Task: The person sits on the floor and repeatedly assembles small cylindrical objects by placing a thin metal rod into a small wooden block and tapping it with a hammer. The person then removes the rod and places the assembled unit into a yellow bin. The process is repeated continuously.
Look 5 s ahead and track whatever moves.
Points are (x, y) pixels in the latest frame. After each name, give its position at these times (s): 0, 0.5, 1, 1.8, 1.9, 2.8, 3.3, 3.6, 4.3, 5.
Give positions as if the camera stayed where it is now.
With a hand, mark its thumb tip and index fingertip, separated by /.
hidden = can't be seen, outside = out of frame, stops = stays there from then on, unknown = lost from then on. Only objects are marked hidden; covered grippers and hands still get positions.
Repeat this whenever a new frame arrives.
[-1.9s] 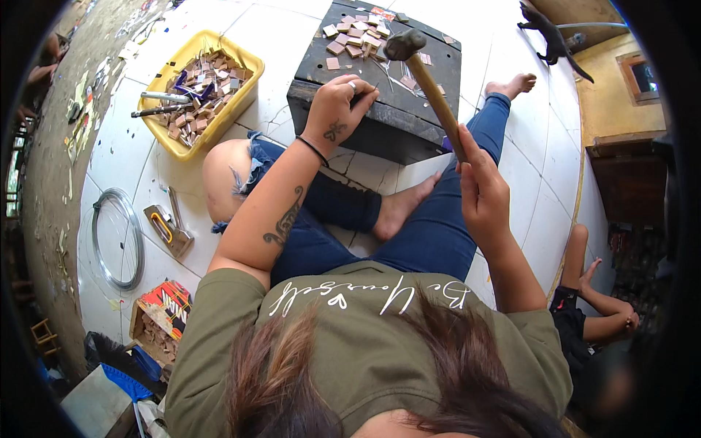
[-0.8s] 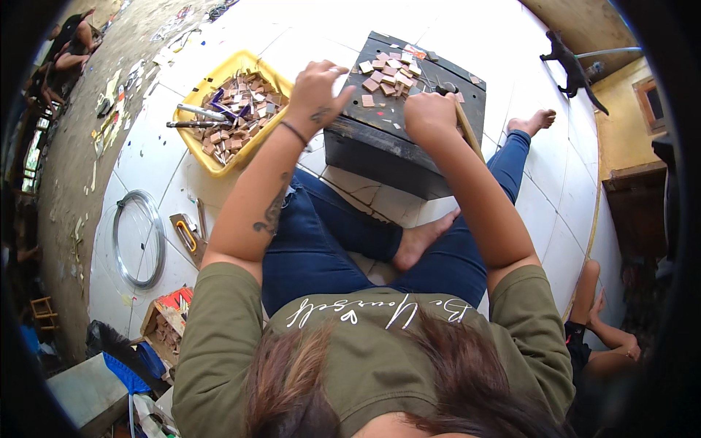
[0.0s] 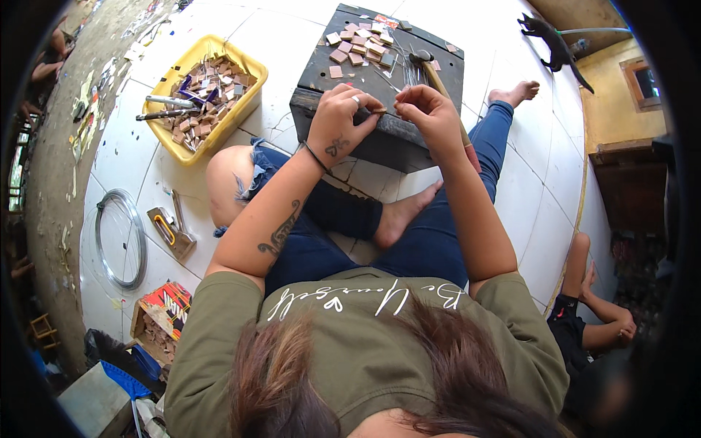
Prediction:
wooden-handled hammer: (440, 88) (440, 88) (440, 88) (445, 113) (447, 131) (457, 123) (444, 101) stops
small wooden block: (379, 111) (381, 110) (380, 110) (377, 105) (374, 105) (373, 109) (376, 111) (370, 111) (355, 109) (339, 107)
thin metal rod: (392, 103) (388, 103) (384, 104) (386, 97) (385, 97) (384, 102) (386, 105) (378, 106) (353, 91) (432, 138)
left hand: (379, 114)/(378, 109) (378, 115)/(374, 109) (376, 115)/(374, 106) (383, 108)/(376, 108) (384, 107)/(377, 108) (381, 111)/(377, 107) (382, 119)/(377, 107) (378, 116)/(375, 105) (346, 86)/(343, 77) (341, 91)/(340, 81)
right hand: (398, 105)/(395, 98) (389, 103)/(390, 101) (385, 105)/(387, 100) (463, 164)/(460, 132) (464, 177)/(464, 136) (464, 170)/(467, 135) (393, 126)/(393, 107) (383, 113)/(384, 106) (363, 117)/(367, 116) (436, 139)/(439, 141)

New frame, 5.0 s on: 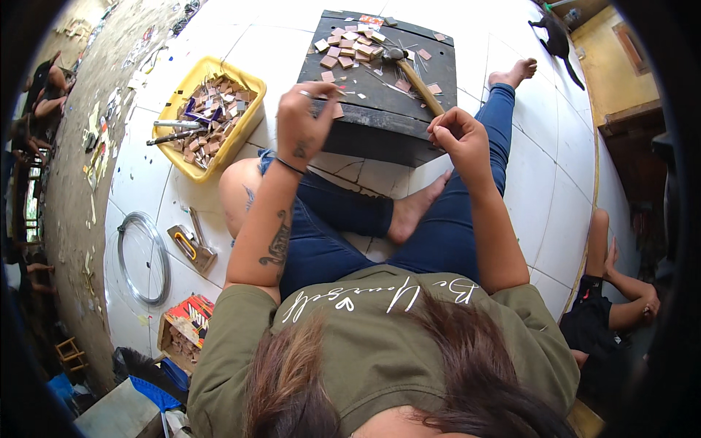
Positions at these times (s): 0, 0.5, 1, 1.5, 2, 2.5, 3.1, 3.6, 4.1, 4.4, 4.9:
wooden-handled hammer: (427, 96) (427, 96) (427, 96) (427, 96) (427, 96) (420, 95) (419, 107) (422, 104) (424, 101) (442, 86) (436, 78)
small wooden block: (337, 111) (353, 138) (369, 165) stops
thin metal rod: (430, 129) (422, 132) (377, 97) (375, 99) (371, 97) (374, 90) (373, 90) (373, 90) (372, 91) (372, 92) hidden
small wooden block: (334, 92) (357, 117) (369, 102) (370, 104) (370, 104) (368, 98) (367, 99) (367, 100) (367, 100) (366, 102) hidden
left hand: (334, 95)/(332, 86) (352, 122)/(351, 115) (369, 107)/(362, 103) (370, 108)/(363, 103) (369, 108)/(362, 104) (373, 99)/(369, 100) (373, 100)/(366, 101) (372, 101)/(366, 103) (371, 101)/(366, 103) (372, 99)/(366, 102) (199, 117)/(188, 111)
right hand: (434, 129)/(437, 131) (427, 127)/(426, 125) (382, 97)/(385, 93) (375, 95)/(378, 92) (371, 93)/(375, 89) (436, 112)/(446, 92) (463, 165)/(449, 122) (464, 161)/(450, 117) (461, 164)/(449, 119) (470, 128)/(466, 94) (445, 104)/(450, 81)

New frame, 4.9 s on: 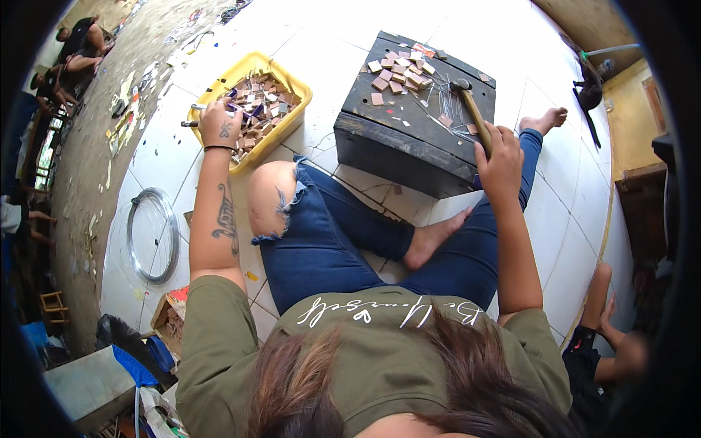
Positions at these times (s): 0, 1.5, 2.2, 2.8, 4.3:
wooden-handled hammer: (479, 120) (477, 131) (477, 131) (477, 131) (481, 144)
thin metal rod: hidden (435, 121) (423, 135) (423, 127) (423, 127)
left hand: (239, 109)/(229, 101) (409, 146)/(414, 139) (415, 147)/(412, 140) (420, 140)/(416, 138) (418, 139)/(416, 138)
right hand: (479, 144)/(488, 122) (437, 135)/(438, 127) (424, 133)/(427, 128) (432, 129)/(436, 119) (493, 186)/(494, 153)

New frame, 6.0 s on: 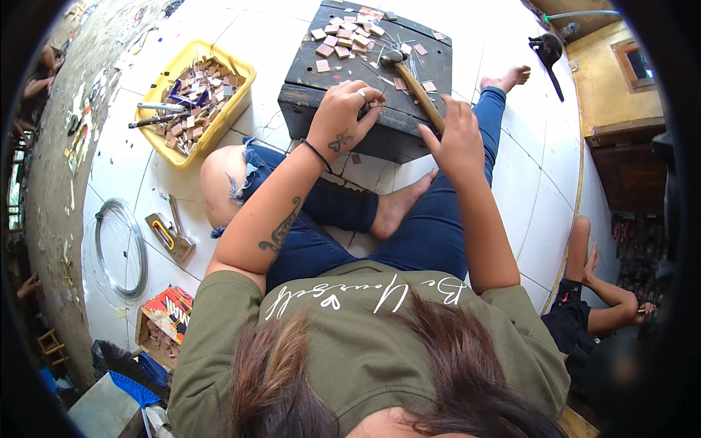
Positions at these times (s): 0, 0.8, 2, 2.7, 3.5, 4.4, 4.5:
wooden-handled hammer: (423, 101) (435, 131) (444, 91) (437, 87) (422, 79) stops
thin metal rod: (382, 100) (380, 95) (366, 95) hidden hidden hidden hidden
thin metal rod: hidden hidden hidden hidden (395, 90) (378, 97) (378, 95)
left hand: (380, 109)/(379, 103) (380, 102)/(374, 101) (360, 106)/(360, 95) (302, 55)/(289, 44) (375, 108)/(366, 103) stops
right hand: (426, 118)/(441, 96) (467, 185)/(461, 145) (461, 130)/(461, 104) (384, 77)/(392, 74) (398, 88)/(398, 81) (379, 98)/(382, 93) (379, 98)/(381, 93)

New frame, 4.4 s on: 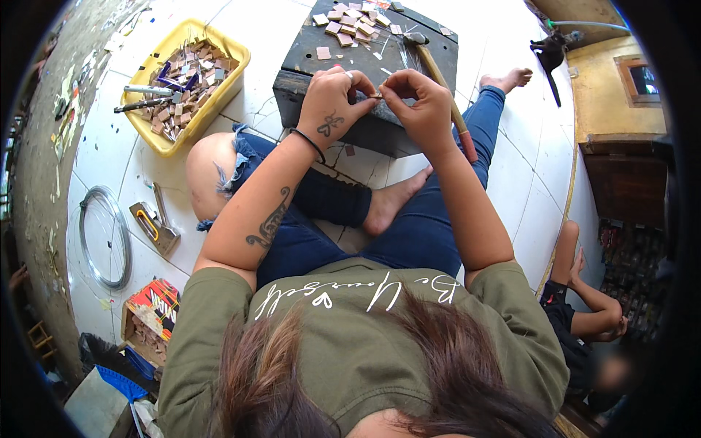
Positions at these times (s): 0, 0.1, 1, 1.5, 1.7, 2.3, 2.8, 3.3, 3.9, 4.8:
wooden-handled hammer: (441, 84) (441, 84) (448, 110) (443, 124) (440, 123) (437, 124) (445, 84) (438, 67) (428, 47) (428, 47)
small wooden block: (376, 96) (375, 94) (375, 93) (375, 94) (374, 94) (374, 94) (238, 58) hidden hidden hidden
small wooden block: hidden hidden hidden hidden hidden hidden hidden (321, 20) (380, 95) (381, 98)
thin metal rod: hidden hidden hidden hidden hidden hidden hidden hidden (408, 66) (391, 89)
left hand: (375, 100)/(367, 95) (378, 98)/(370, 94) (383, 94)/(375, 95) (381, 95)/(375, 94) (380, 95)/(374, 94) (378, 93)/(374, 93) (245, 55)/(242, 55) (330, 40)/(319, 31) (381, 100)/(379, 94) (378, 104)/(372, 98)
right hand: (382, 91)/(385, 85) (382, 90)/(384, 85) (471, 170)/(467, 129) (470, 180)/(466, 140) (468, 178)/(464, 140) (466, 180)/(466, 144) (455, 117)/(460, 100) (405, 70)/(411, 62) (413, 68)/(410, 55) (394, 86)/(396, 79)

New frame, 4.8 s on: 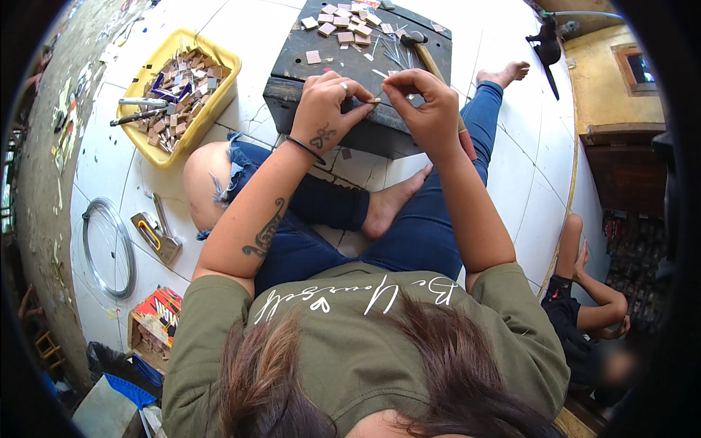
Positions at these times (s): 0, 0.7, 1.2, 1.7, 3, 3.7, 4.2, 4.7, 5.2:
wooden-handled hammer: (435, 72) (439, 83) (444, 125) (436, 130) (434, 70) stops
thin metal rod: hidden hidden hidden hidden hidden (416, 54) (385, 94) (383, 95) (383, 88)
left hand: (370, 107)/(364, 101) (383, 96)/(377, 95) (379, 96)/(373, 96) (378, 97)/(373, 94) (246, 56)/(239, 40) (349, 43)/(346, 35) (374, 107)/(369, 101) (373, 109)/(369, 102) (377, 101)/(373, 97)
right hand: (386, 88)/(388, 81) (446, 111)/(455, 89) (463, 185)/(464, 142) (458, 187)/(459, 145) (405, 69)/(405, 62) (418, 53)/(417, 52) (388, 93)/(391, 89) (386, 94)/(388, 90) (381, 93)/(387, 90)

